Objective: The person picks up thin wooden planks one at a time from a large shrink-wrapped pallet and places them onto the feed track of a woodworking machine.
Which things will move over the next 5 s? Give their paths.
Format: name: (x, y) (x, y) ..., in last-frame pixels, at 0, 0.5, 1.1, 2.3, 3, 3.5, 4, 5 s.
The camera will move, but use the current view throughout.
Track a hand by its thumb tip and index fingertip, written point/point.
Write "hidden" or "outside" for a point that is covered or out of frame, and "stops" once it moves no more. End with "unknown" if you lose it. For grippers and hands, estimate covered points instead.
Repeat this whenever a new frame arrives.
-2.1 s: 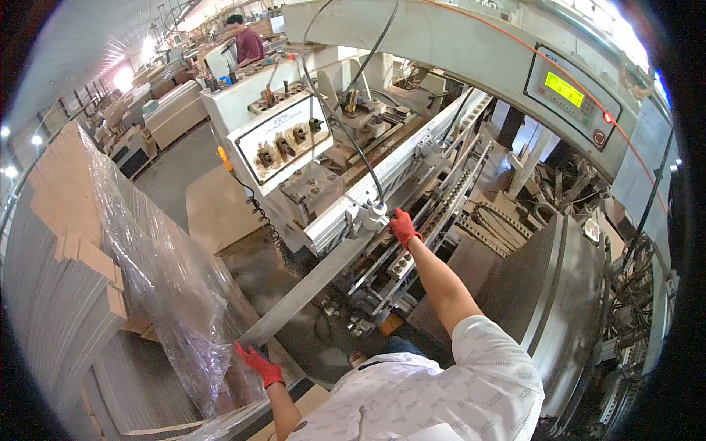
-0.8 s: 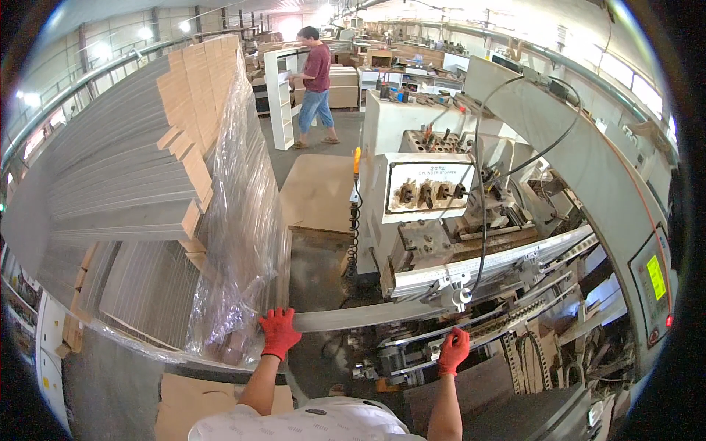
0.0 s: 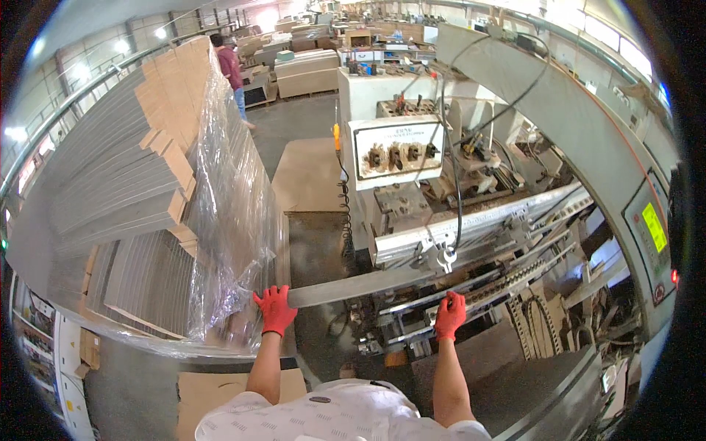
long thin grey plank: (388, 279) (396, 274) (465, 335) hidden hidden hidden hidden hidden
long thin grey plank: hidden hidden hidden hidden (82, 268) (97, 269) (304, 323) (396, 276)
left hand: (294, 307)/(286, 288) (309, 301)/(309, 282) (369, 357)/(378, 334) (161, 270)/(129, 280) (186, 190)/(158, 197) (190, 263)/(181, 245) (186, 318)/(190, 291) (260, 299)/(259, 292)
right hand: (446, 299)/(448, 294) (424, 296)/(424, 292) (432, 327)/(445, 338) (426, 334)/(429, 328) (400, 324)/(402, 315) (379, 329)/(378, 326) (421, 315)/(417, 294) (451, 262)/(462, 263)

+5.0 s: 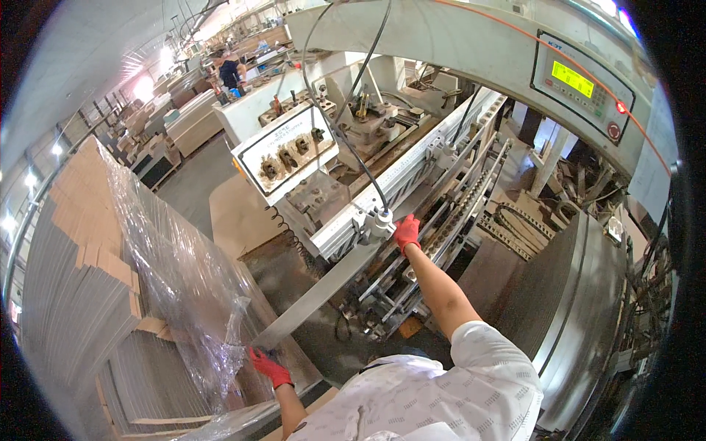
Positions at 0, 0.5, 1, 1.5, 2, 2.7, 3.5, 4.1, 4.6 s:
long thin grey plank: (353, 262) (352, 268) (349, 269) (353, 265) (354, 262) (351, 263) (450, 267) (562, 285) hidden
left hand: (252, 350)/(248, 344) (266, 349)/(255, 346) (287, 342)/(266, 329) (282, 341)/(270, 329) (281, 339)/(270, 326) (291, 329)/(281, 313) (351, 361)/(339, 340) (379, 349)/(377, 322) (276, 336)/(252, 329)
right hand: (395, 221)/(406, 216) (406, 225)/(411, 218) (412, 236)/(412, 223) (406, 248)/(407, 239) (405, 246)/(405, 241) (380, 279)/(377, 268) (391, 299)/(426, 300) (550, 294)/(567, 287) (529, 293)/(533, 286)

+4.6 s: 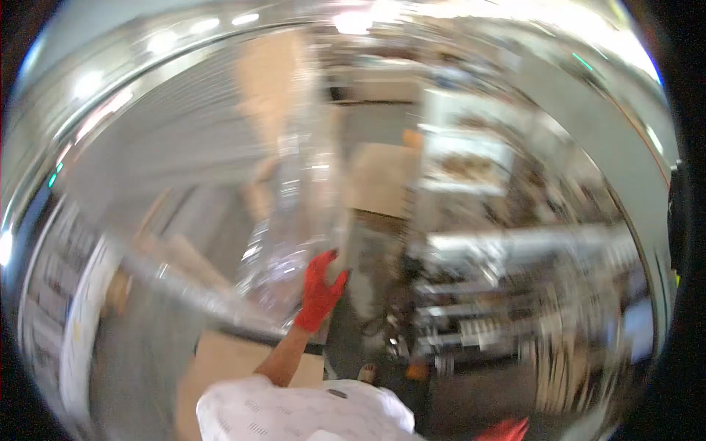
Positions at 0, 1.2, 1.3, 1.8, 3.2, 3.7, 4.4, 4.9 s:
long thin grey plank: hidden (232, 226) (253, 242) (401, 292) (435, 285) (448, 278) (450, 265) (470, 278)
left hand: (343, 275)/(333, 255) (304, 253)/(290, 237) (259, 256)/(267, 234) (265, 267)/(259, 254) (317, 281)/(310, 272) (328, 282)/(331, 262) (339, 277)/(342, 253) (372, 283)/(380, 261)
right hand: (517, 423)/(525, 421) (390, 318)/(400, 294) (392, 318)/(407, 284) (497, 298)/(493, 304) (486, 293)/(491, 286) (453, 312)/(458, 308) (447, 304)/(451, 306) (455, 302)/(458, 299)

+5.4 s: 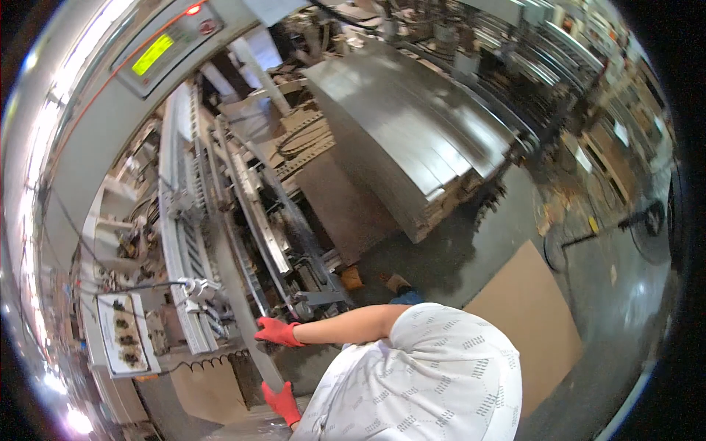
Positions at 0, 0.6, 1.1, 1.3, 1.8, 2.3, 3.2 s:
long thin grey plank: (237, 300) (315, 243) (362, 195) (362, 187) (371, 191) hidden hidden
left hand: (290, 383)/(267, 379) (343, 307)/(310, 300) (295, 317)/(276, 318) (298, 336)/(289, 336) (292, 336)/(285, 336) (308, 294)/(293, 294) outside
right hand: (256, 335)/(259, 327) (303, 262)/(322, 251) (376, 234)/(388, 218) (382, 227)/(391, 213) (397, 241)/(398, 240) (355, 274)/(351, 267) (281, 318)/(266, 318)

